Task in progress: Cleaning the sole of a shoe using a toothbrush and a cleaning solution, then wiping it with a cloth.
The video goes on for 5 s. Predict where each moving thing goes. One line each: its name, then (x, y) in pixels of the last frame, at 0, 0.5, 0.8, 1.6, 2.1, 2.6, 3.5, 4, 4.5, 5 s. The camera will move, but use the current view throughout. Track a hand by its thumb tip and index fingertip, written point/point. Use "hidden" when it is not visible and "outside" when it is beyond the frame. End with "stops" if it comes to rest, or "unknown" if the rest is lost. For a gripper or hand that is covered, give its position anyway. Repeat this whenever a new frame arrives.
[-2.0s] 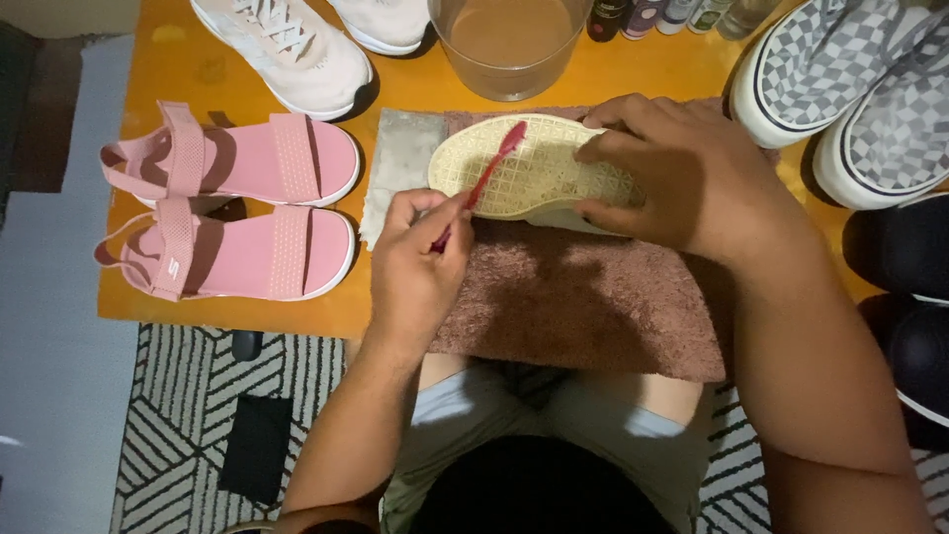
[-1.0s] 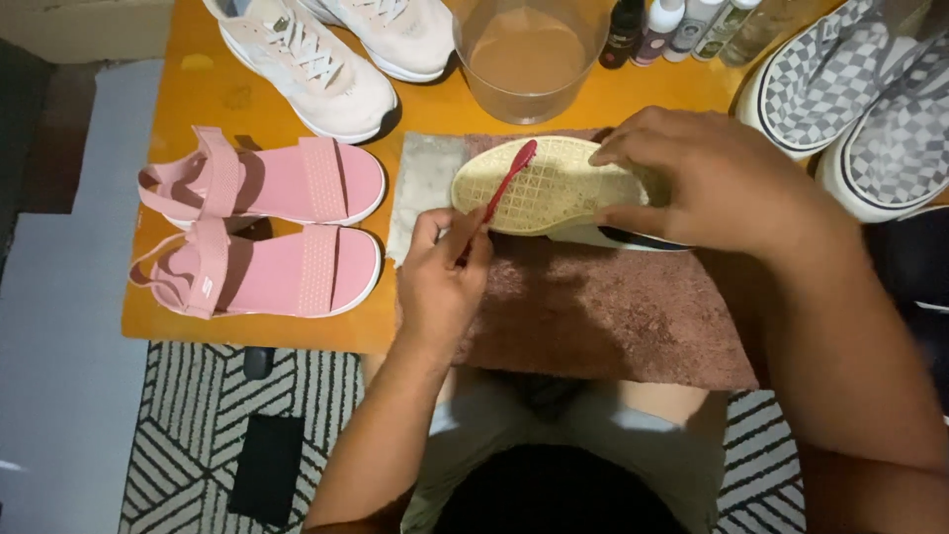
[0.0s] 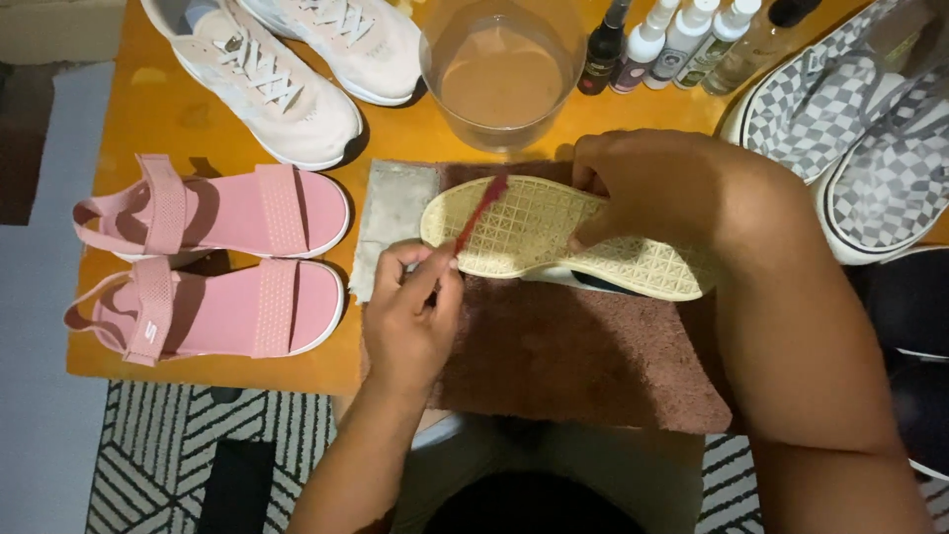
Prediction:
right hand: (584, 245)/(606, 211) (571, 232)/(593, 189) (575, 231)/(597, 185) (577, 232)/(604, 187) (580, 228)/(614, 200) stops

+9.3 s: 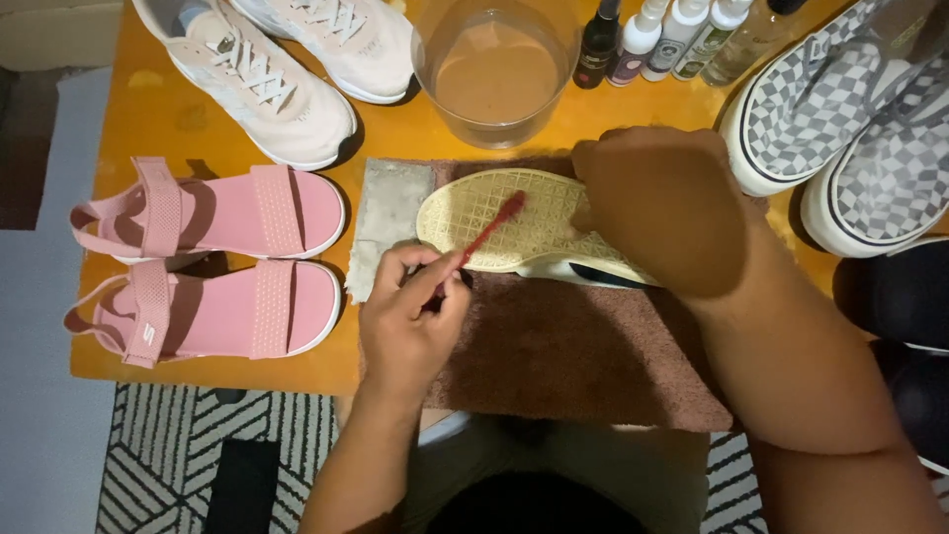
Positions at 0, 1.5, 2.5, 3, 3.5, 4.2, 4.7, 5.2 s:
red toothbrush: (469, 251) (463, 312) (445, 323) (436, 323) (444, 327) (455, 331) (436, 320) (443, 327)
left hand: (455, 278)/(458, 252) (444, 333)/(450, 305) (437, 347)/(438, 319) (425, 343)/(429, 317) (431, 349)/(432, 321) (447, 354)/(446, 324) (428, 344)/(430, 316) (437, 349)/(438, 321)
right hand: (578, 226)/(612, 191) (585, 231)/(597, 183) (579, 225)/(592, 180) (584, 229)/(599, 189) stops

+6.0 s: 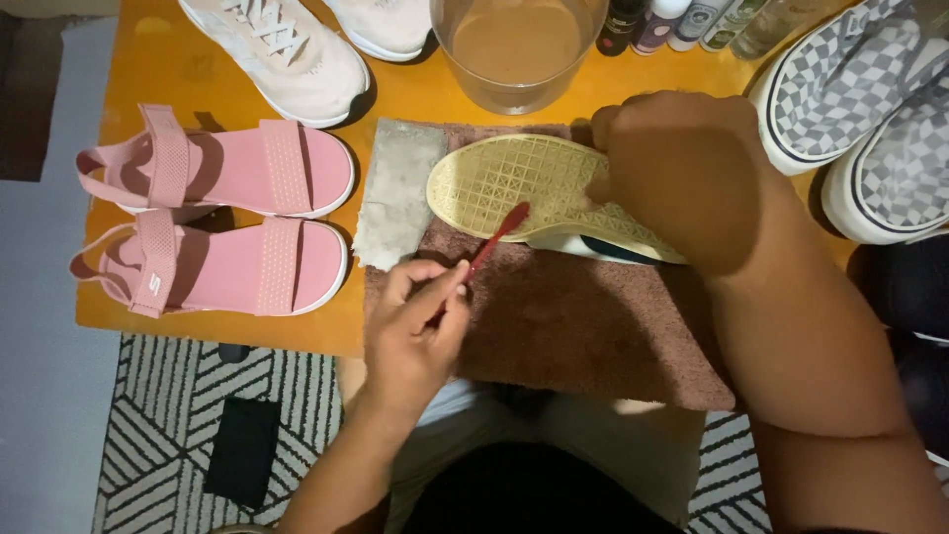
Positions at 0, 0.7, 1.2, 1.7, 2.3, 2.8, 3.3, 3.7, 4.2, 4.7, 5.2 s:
red toothbrush: (474, 264) (467, 327) (479, 328) stops
small grey cloth: (396, 194) (396, 194) (396, 194) (399, 178) (427, 143) (503, 144) (498, 214) (542, 150) (517, 222) (534, 140) (510, 224)
left hand: (461, 298)/(462, 266) (451, 322)/(458, 305) (427, 249)/(407, 207) (402, 213)/(394, 206) (424, 191)/(413, 165) (511, 254)/(525, 142) (473, 256)/(470, 219) (520, 219)/(557, 153) (499, 282)/(530, 231) (506, 181)/(556, 138) (493, 277)/(520, 230)
right hand: (599, 189)/(614, 156) (594, 194)/(608, 149) (594, 190)/(618, 163) (589, 194)/(611, 154) (597, 200)/(588, 138) (593, 197)/(612, 159) (593, 195)/(601, 151) (597, 190)/(615, 159) (596, 194)/(598, 145) (599, 187)/(620, 149) (594, 195)/(619, 155)

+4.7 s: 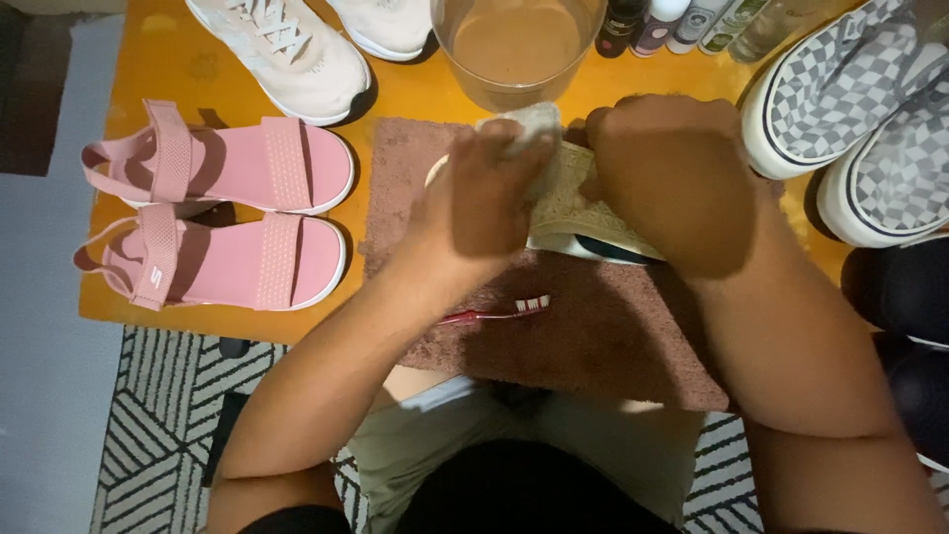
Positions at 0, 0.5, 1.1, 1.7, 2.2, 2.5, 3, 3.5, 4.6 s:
small grey cloth: (528, 141) (502, 222) (490, 153) (440, 173) (449, 212) (424, 173) (434, 225) (516, 162) (391, 197)
left hand: (503, 181)/(553, 140) (489, 276)/(516, 230) (478, 206)/(518, 160) (426, 207)/(451, 162) (434, 266)/(476, 222) (401, 221)/(434, 165) (422, 260)/(443, 215) (508, 212)/(546, 168) (435, 279)/(444, 250)
right hand: (595, 189)/(617, 151) (591, 196)/(616, 157) (596, 188)/(606, 150) (598, 193)/(591, 149) (596, 197)/(600, 154) (593, 195)/(613, 159) (596, 194)/(598, 154) (595, 187)/(617, 159) (596, 196)/(604, 155)

